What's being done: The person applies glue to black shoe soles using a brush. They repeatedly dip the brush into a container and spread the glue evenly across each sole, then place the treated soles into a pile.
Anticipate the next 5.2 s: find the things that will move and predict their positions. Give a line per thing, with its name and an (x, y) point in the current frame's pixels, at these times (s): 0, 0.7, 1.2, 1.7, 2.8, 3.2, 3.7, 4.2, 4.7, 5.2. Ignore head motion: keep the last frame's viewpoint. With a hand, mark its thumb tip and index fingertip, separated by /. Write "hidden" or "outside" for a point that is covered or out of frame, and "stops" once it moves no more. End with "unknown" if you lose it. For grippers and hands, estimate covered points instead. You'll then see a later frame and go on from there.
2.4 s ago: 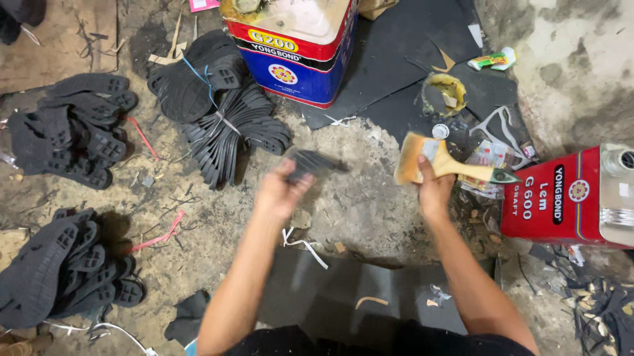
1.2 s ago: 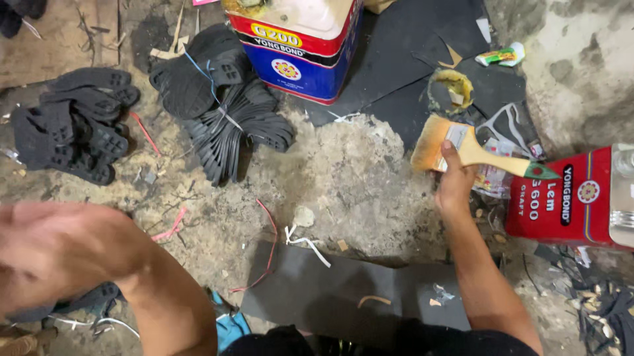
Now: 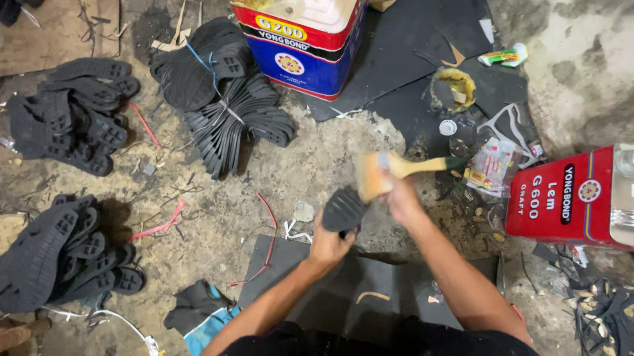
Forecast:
wide paintbrush with green-tipped wooden handle: (398, 169) (416, 150) (381, 148) (388, 130) (345, 168) (357, 202) (351, 185) (372, 220) (337, 193) (374, 183)
black shoe sole: (344, 211) (364, 187) (352, 190) (352, 189) (351, 192) (354, 190) (352, 188) (358, 173) (336, 202) (254, 158)
left hand: (352, 232)/(353, 210) (344, 227)/(342, 204) (336, 254)/(336, 228) (337, 252)/(337, 227) (332, 255)/(332, 229) (329, 258)/(331, 230) (329, 258)/(331, 231) (336, 206)/(336, 188) (322, 230)/(319, 219) (221, 164)/(228, 153)
right hand: (383, 165)/(380, 162) (403, 143)/(411, 139) (375, 163)/(382, 162) (379, 140)/(386, 141) (341, 188)/(350, 188) (360, 227)/(368, 224) (357, 197)/(363, 187) (363, 233)/(361, 215) (336, 196)/(330, 186) (373, 190)/(385, 184)

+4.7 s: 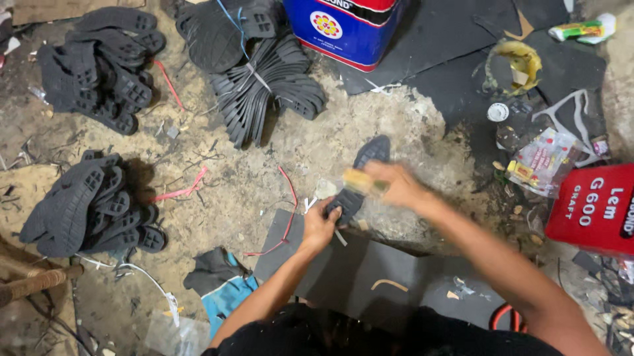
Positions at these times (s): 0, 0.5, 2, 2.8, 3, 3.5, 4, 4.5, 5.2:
wide paintbrush with green-tipped wooden handle: (365, 181) (407, 170) (400, 172) stops
black shoe sole: (359, 181) (278, 131) hidden hidden hidden hidden hidden hidden hidden
bundle of black soles with a white tie: (263, 91) (263, 91) (263, 91) (269, 84) (275, 106) (295, 155) (286, 155) (286, 155) (300, 150)
red-handled scissors: (509, 316) (509, 316) (509, 316) (551, 302) (529, 275) (353, 183) (330, 179) (324, 173) (505, 252)
left hand: (341, 208)/(338, 196) (244, 135)/(252, 122) (312, 191)/(317, 178) (279, 101)/(259, 52) (281, 130)/(275, 80) (260, 150)/(261, 139) (257, 227)/(259, 219) (263, 216)/(265, 199) (281, 173)/(322, 118)
right hand: (360, 176)/(354, 165) (399, 173)/(413, 168) (495, 298)/(505, 293) (515, 277)/(531, 270) (498, 263)/(509, 242) (348, 176)/(368, 190) (326, 170)/(345, 187) (317, 170)/(347, 179) (507, 253)/(502, 243)

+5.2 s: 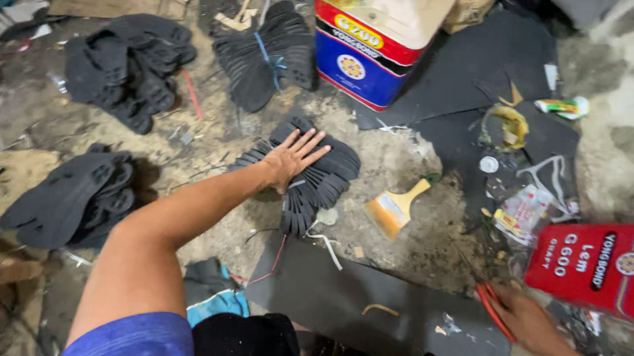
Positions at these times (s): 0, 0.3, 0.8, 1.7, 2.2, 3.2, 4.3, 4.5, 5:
wide paintbrush with green-tipped wooden handle: (399, 205) (399, 205) (399, 205) (399, 205) (399, 205) (406, 202) (407, 206) (386, 216) (414, 156)
black shoe sole: hidden hidden hidden hidden hidden (380, 178) (384, 191) (384, 191) (380, 197)
bundle of black soles with a white tie: (302, 173) (307, 169) (310, 171) (263, 167) (227, 168) stops
red-handled scissors: (484, 295) (516, 355) stops
left hand: (280, 192)/(328, 146) (276, 196)/(326, 146) (342, 148)/(343, 111) (268, 187)/(238, 127) (270, 169)/(272, 145) (359, 203)/(357, 190) (360, 239)/(361, 226) (351, 250)/(356, 229) (354, 250)/(357, 227)
right hand: (486, 297)/(481, 287) (502, 329)/(505, 327) (457, 296)/(466, 286) (436, 282)/(439, 270) (426, 246)/(427, 235) (378, 215)/(426, 187) (383, 211)/(391, 206) (377, 202)/(385, 196) (392, 175)/(393, 163)

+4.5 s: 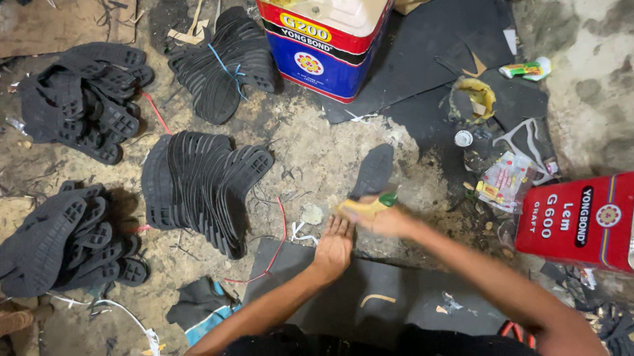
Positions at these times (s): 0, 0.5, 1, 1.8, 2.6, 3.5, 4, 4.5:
wide paintbrush with green-tipped wooden handle: (367, 207) (386, 145) (398, 144) (444, 139) (437, 186) (401, 137) (429, 151) (457, 172)
black shoe sole: (371, 180) (367, 187) (369, 185) (374, 180) (361, 188) (364, 189) (365, 185) (256, 109)
left hand: (348, 244)/(350, 222) (350, 244)/(350, 220) (350, 247)/(351, 223) (370, 206)/(362, 196) (346, 234)/(330, 200) (346, 253)/(347, 228) (353, 230)/(337, 202) (243, 138)/(247, 130)
right hand: (365, 193)/(372, 185) (376, 163)/(375, 152) (385, 162)/(385, 155) (423, 137)/(426, 138) (409, 184)/(412, 180) (384, 147)/(384, 143) (408, 146)/(418, 139) (430, 166)/(439, 159)

